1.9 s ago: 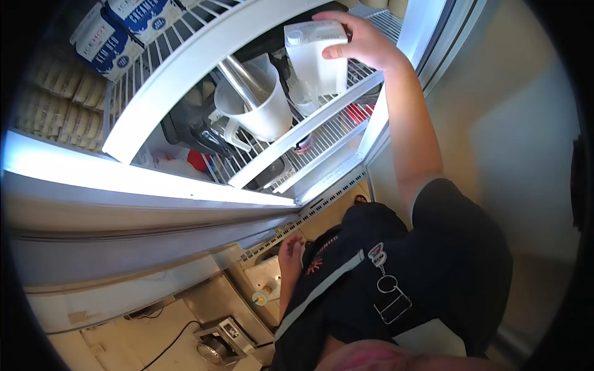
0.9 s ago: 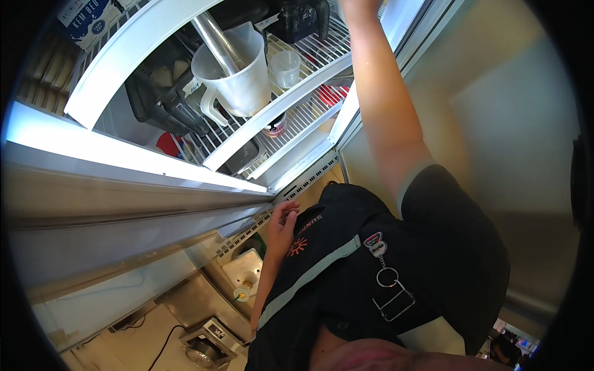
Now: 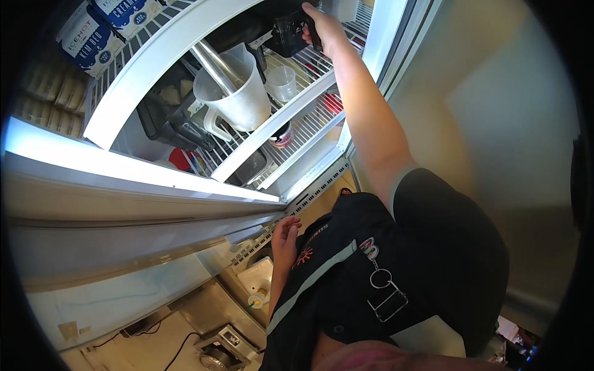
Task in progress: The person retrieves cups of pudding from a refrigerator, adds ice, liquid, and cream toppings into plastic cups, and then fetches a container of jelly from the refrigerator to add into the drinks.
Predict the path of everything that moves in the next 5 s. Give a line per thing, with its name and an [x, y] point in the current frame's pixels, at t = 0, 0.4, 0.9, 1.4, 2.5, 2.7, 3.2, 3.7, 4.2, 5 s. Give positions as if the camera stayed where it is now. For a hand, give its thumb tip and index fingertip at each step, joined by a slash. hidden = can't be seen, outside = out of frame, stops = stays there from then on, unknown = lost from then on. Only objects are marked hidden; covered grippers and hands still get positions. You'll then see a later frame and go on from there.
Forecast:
dark rectangular jelly container: [290, 35] [314, 47] [346, 97] [394, 271] outside outside outside [505, 350] [530, 316] [544, 283]
smoky rectangular container lid: [277, 11] [297, 14] [343, 39] [443, 221] outside outside outside [512, 350] [533, 315] [546, 282]
glass refrigerator door: [487, 130] [487, 130] [487, 130] [487, 130] [397, 252] [417, 267] hidden hidden hidden hidden
left hand: [294, 227]/[294, 217] [300, 228]/[300, 218] [325, 188]/[329, 178] [376, 189]/[384, 169] [351, 274]/[318, 268] [373, 283]/[371, 269] [475, 327]/[478, 322] [526, 332]/[524, 331] [539, 304]/[540, 299] [550, 273]/[552, 268]
right hand: [303, 3]/[302, 22] [333, 3]/[332, 25] [404, 62]/[390, 86] [498, 294]/[470, 301] outside outside outside outside/[495, 366] [524, 334]/[522, 330] [542, 299]/[541, 293]

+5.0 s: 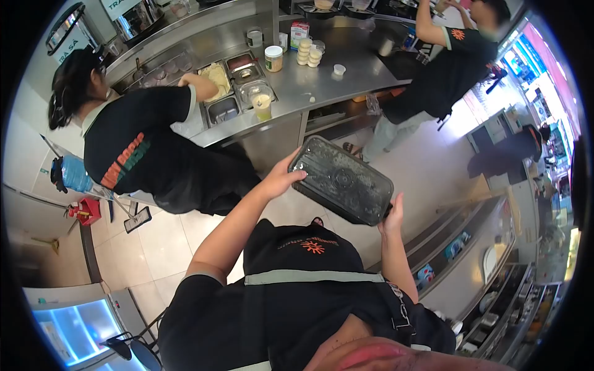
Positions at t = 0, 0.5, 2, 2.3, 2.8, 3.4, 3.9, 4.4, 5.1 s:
dark rectangular jelly container: [340, 190] [329, 101] [314, 82] stops
smoky rectangular container lid: [343, 179] [327, 71] [323, 49] [331, 46] [336, 43] [350, 40] [352, 53] [350, 49] [348, 44]
small metal tongs: hidden hidden hidden hidden hidden hidden hidden [221, 101] [275, 72]
left hand: [303, 175]/[304, 149] [302, 81]/[293, 71] [308, 76]/[292, 85] [303, 80]/[291, 92] [303, 83]/[293, 91] [301, 94]/[297, 102] [304, 151]/[298, 156] [301, 191]/[296, 195] [264, 130]/[257, 130]
right hand: [401, 192]/[376, 192] [367, 79]/[352, 85] [337, 79]/[321, 64] [346, 76]/[333, 61] [349, 69]/[335, 55] [357, 65]/[353, 52] [354, 65]/[356, 58] [233, 97]/[227, 99] [279, 45]/[278, 50]

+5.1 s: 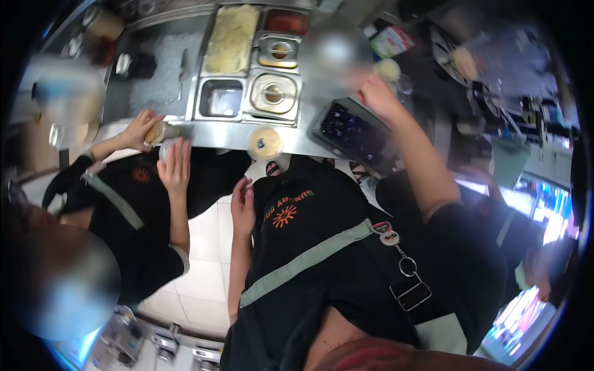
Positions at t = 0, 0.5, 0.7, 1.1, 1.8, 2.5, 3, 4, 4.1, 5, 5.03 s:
small metal tongs: [313, 109] [384, 122] [380, 137] [364, 124] [385, 148] [404, 151] [373, 146] hidden hidden hidden hidden
clear plastic cup of milk tea: [265, 144] [265, 141] [265, 143] [278, 154] [313, 166] [305, 157] [134, 128] hidden hidden hidden hidden
left hand: [250, 191]/[243, 179] [284, 150]/[250, 131] [287, 152]/[252, 135] [298, 164]/[265, 148] [331, 183]/[306, 152] [321, 186]/[299, 136] unknown
right hand: [348, 78]/[341, 80] [393, 139]/[395, 129] [393, 146]/[393, 136] [377, 134]/[376, 133] [405, 158]/[397, 152] [423, 173]/[417, 160] [385, 156]/[387, 146] [162, 90]/[172, 85] [174, 89]/[184, 91] [176, 100]/[189, 92] [178, 98]/[191, 91]

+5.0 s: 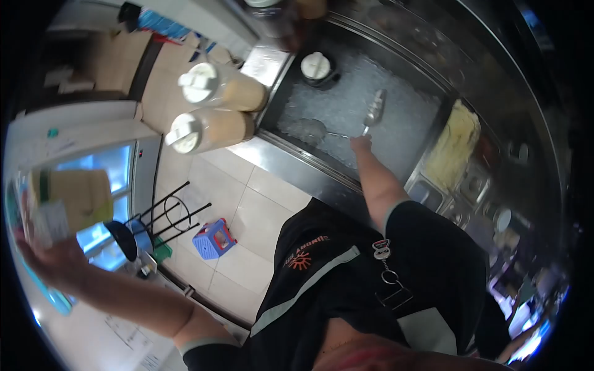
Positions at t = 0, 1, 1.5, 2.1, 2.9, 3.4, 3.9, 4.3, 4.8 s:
clear plastic cup of milk tea: [67, 202] [63, 183] [45, 203] [31, 236] [342, 156] [375, 144] [365, 138] [364, 180] [430, 307]
metal ice scoop: [374, 110] [362, 108] [376, 127] [373, 161] [417, 191] [427, 180] [442, 198] [399, 219] [409, 301]
right hand: [351, 137]/[365, 136] [371, 115]/[366, 120] [379, 144]/[375, 147] [384, 172]/[382, 176] [448, 190]/[444, 191] [459, 175]/[457, 170] [452, 191]/[451, 188] [375, 176]/[376, 167] [399, 296]/[397, 292]

